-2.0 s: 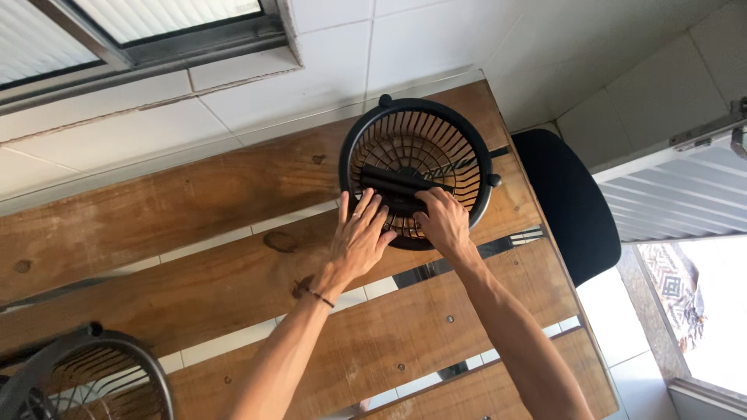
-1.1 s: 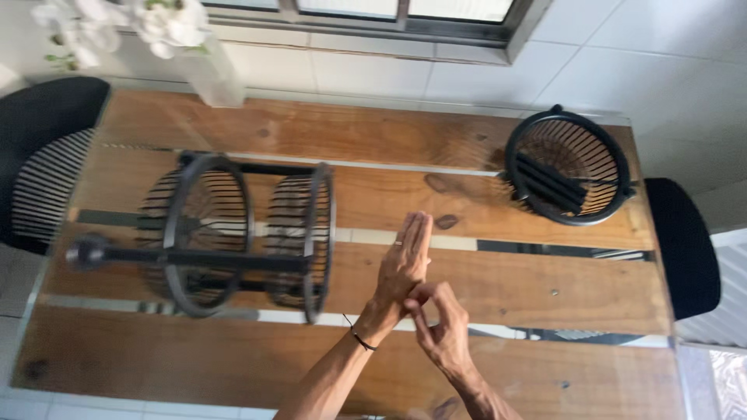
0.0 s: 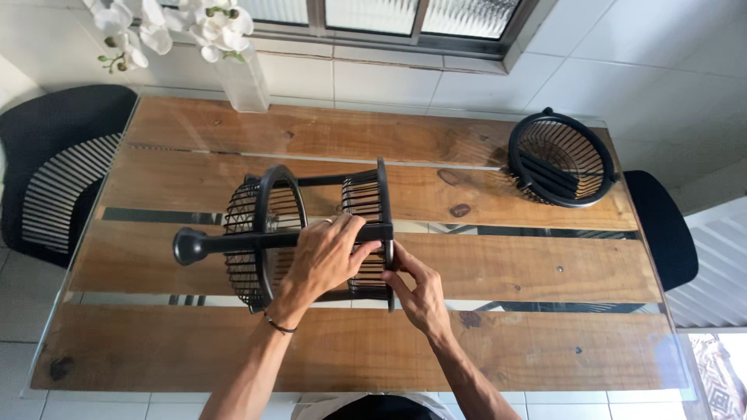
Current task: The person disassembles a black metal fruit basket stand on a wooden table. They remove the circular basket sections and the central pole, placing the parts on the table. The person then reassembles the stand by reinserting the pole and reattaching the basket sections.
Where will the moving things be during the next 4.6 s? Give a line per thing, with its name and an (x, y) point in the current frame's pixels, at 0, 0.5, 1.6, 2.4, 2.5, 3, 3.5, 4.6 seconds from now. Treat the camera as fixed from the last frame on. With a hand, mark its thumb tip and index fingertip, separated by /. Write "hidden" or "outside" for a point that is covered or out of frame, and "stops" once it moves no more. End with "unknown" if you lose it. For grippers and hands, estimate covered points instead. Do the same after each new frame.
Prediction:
black round basket tier: (369, 233) (383, 221) (377, 226) (361, 215) (362, 215) (371, 226) (371, 207) (372, 211)
black basket stand base with legs: (264, 239) (281, 245) (276, 257) (239, 241) (240, 243) (268, 256) (260, 228) (246, 228)
black tube pole: (336, 295) (367, 294) (360, 305) (359, 305) (359, 305) (359, 305) (355, 291) (340, 258)
left hand: (380, 245)/(359, 227) (375, 231)/(353, 222) (357, 198)/(337, 193) (367, 254)/(352, 237) (367, 252)/(353, 229) (350, 211)/(333, 200) (380, 269)/(367, 251) (378, 265)/(365, 241)
right hand: (384, 274)/(394, 238) (386, 271)/(394, 228) (394, 300)/(397, 271) (417, 254)/(412, 221) (408, 286)/(399, 250) (394, 300)/(395, 273) (391, 253)/(388, 238) (391, 290)/(398, 252)

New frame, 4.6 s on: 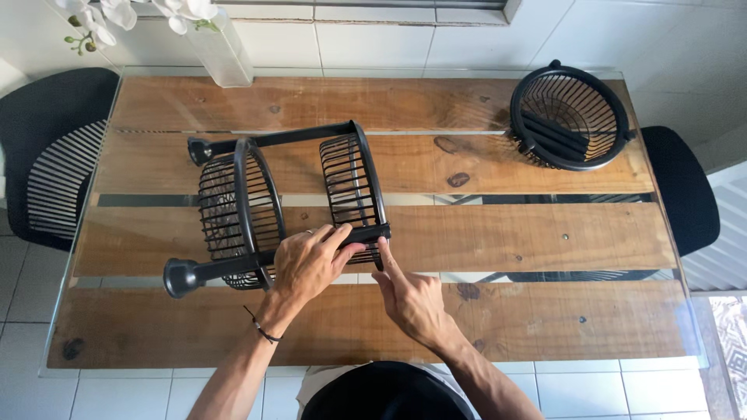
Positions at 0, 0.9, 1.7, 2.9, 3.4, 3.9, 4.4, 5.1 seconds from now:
black round basket tier: (354, 192) (356, 195) (355, 213) (363, 212) (367, 211) (364, 197) (357, 207) (362, 197)
black basket stand base with legs: (240, 213) (244, 213) (249, 213) (254, 213) (259, 206) (256, 196) (254, 202) (250, 189)
black tube pole: (327, 243) (328, 237) (313, 233) (316, 225) (317, 224) (316, 202) (309, 145) (320, 116)
left hand: (362, 250)/(348, 224) (362, 241)/(344, 224) (370, 245)/(354, 224) (373, 240)/(343, 230) (375, 244)/(352, 221) (368, 222)/(349, 202) (362, 290)/(353, 271) (371, 280)/(364, 260)
right hand: (377, 274)/(381, 236) (397, 256)/(407, 225) (378, 256)/(384, 213) (371, 226)/(373, 216) (385, 221)/(377, 207) (368, 274)/(374, 254) (366, 229)/(364, 204) (377, 174)/(378, 158)

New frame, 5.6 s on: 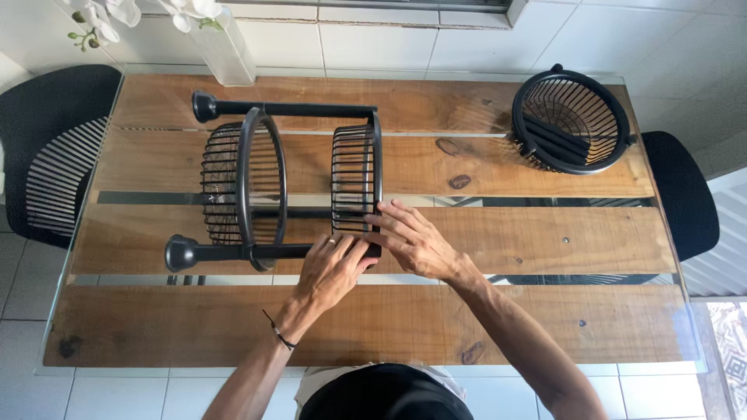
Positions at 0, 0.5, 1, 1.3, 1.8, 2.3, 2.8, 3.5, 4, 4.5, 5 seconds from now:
black round basket tier: (356, 184) (362, 201) (361, 200) (361, 199) (363, 200) (368, 199) (366, 198) (374, 190) (371, 186) (367, 174) (360, 198)
black basket stand base with legs: (245, 187) (255, 201) (255, 199) (255, 200) (255, 200) (253, 194) (251, 197) (270, 168) (268, 172) (256, 172) (251, 201)
black tube pole: (315, 111) (325, 135) (320, 139) (318, 138) (319, 138) (321, 135) (318, 138) (332, 146) (326, 165) (319, 190) hidden
left hand: (375, 262)/(368, 241) (370, 238)/(360, 213) (374, 217)/(356, 199) (374, 216)/(356, 198) (376, 219)/(354, 204) (378, 215)/(353, 199) (370, 219)/(362, 188) (369, 275)/(363, 249) (377, 269)/(370, 248) (388, 253)/(376, 230) (372, 239)/(365, 213)
right hand: (392, 246)/(368, 235) (380, 221)/(369, 208) (372, 202)/(371, 187) (368, 204)/(367, 186) (370, 203)/(369, 190) (375, 202)/(378, 190) (376, 253)/(381, 222) (381, 199)/(375, 198) (389, 165)/(375, 172) (391, 231)/(372, 222) (378, 217)/(369, 201)

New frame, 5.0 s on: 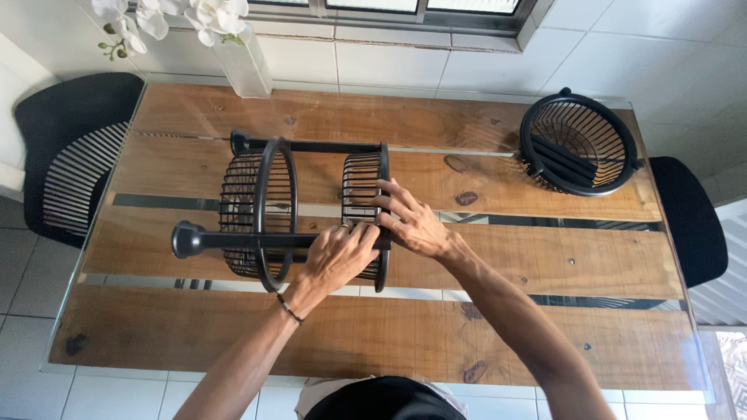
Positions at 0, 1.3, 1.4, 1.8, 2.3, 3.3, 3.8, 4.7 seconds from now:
black round basket tier: (365, 213) (368, 211) (376, 211) (387, 197) (387, 131) (326, 140) (342, 118) (592, 224)
black basket stand base with legs: (258, 213) (259, 212) (258, 212) (262, 204) (343, 216) (340, 207) stops
black tube pole: hidden hidden hidden (339, 258) (463, 221) (432, 196) (417, 184) (417, 184)
left hand: (376, 254)/(370, 228) (371, 239)/(362, 218) (369, 231)/(358, 212) (371, 208)/(357, 193) (338, 168)/(331, 148) (271, 222)/(282, 200) (287, 165)/(284, 175) (502, 234)/(490, 232)
right hand: (383, 233)/(374, 216) (374, 257)/(381, 239) (384, 245)/(385, 234) (398, 229)/(398, 210) (393, 198)/(382, 158) (340, 214)/(315, 185) (359, 210)/(324, 180) (641, 278)/(646, 265)

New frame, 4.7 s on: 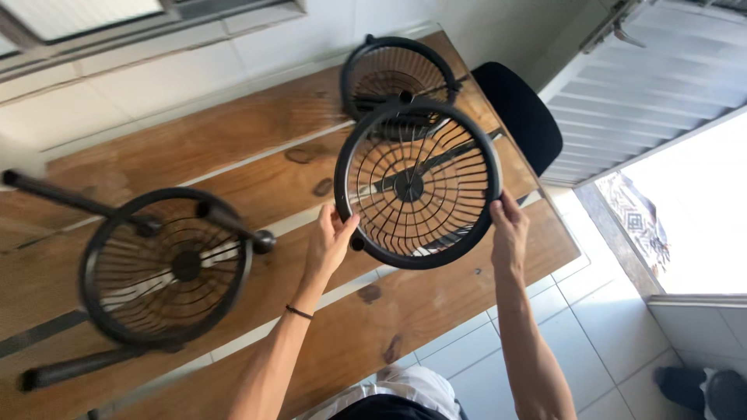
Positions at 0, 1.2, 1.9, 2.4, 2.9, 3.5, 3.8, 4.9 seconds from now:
black round basket tier: (417, 184) (281, 146) (270, 120) stops
black basket stand base with legs: (169, 268) (169, 268) (169, 268) (169, 268) (169, 268) (120, 314) (127, 305) (125, 311)
black tube pole: (226, 222) (226, 222) (226, 222) (226, 222) (226, 222) (168, 346) (175, 339) (176, 336)
left hand: (356, 216)/(346, 218) (282, 215)/(263, 222) (284, 198)/(269, 204) (278, 279)/(266, 271) (227, 343)/(190, 325) (219, 327)/(199, 319) (226, 326)/(210, 322) (225, 328)/(197, 319)
right hand: (494, 200)/(496, 184) (336, 154)/(338, 130) (330, 167)/(334, 135) (257, 258)/(241, 223) (202, 322)/(202, 311) (162, 350)/(171, 334) (160, 332)/(192, 338) (172, 339)/(183, 345)

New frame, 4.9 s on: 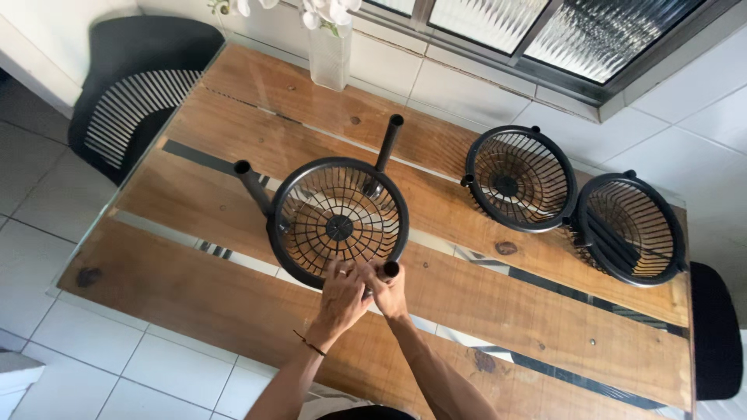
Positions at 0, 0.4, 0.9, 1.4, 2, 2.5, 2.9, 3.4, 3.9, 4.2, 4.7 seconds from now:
black basket stand base with legs: (338, 224) (334, 198) (349, 199) (359, 209) (370, 206) (367, 203) (363, 198) (360, 197) (364, 195) (361, 192) (361, 189)
black tube pole: (388, 273) (405, 252) (435, 267) (445, 278) (452, 284) (448, 279) (446, 273) (445, 266) (444, 270) stops
left hand: (376, 292)/(368, 269) (357, 272)/(356, 246) (359, 271)/(351, 240) (364, 275)/(368, 257) (393, 289)/(374, 263) (394, 282)/(372, 263) (392, 281)/(379, 252) (394, 277)/(378, 252) (401, 281)/(379, 253) (397, 276)/(373, 255) (402, 275)/(372, 256)
right hand: (364, 270)/(364, 281) (401, 230)/(405, 255) (476, 240)/(455, 266) (475, 270)/(471, 259) (404, 296)/(413, 288) (427, 278)/(449, 291) (430, 269)/(439, 268) (428, 267)/(447, 275) (433, 274)/(445, 283) (435, 263)/(442, 259) (432, 269)/(440, 271)

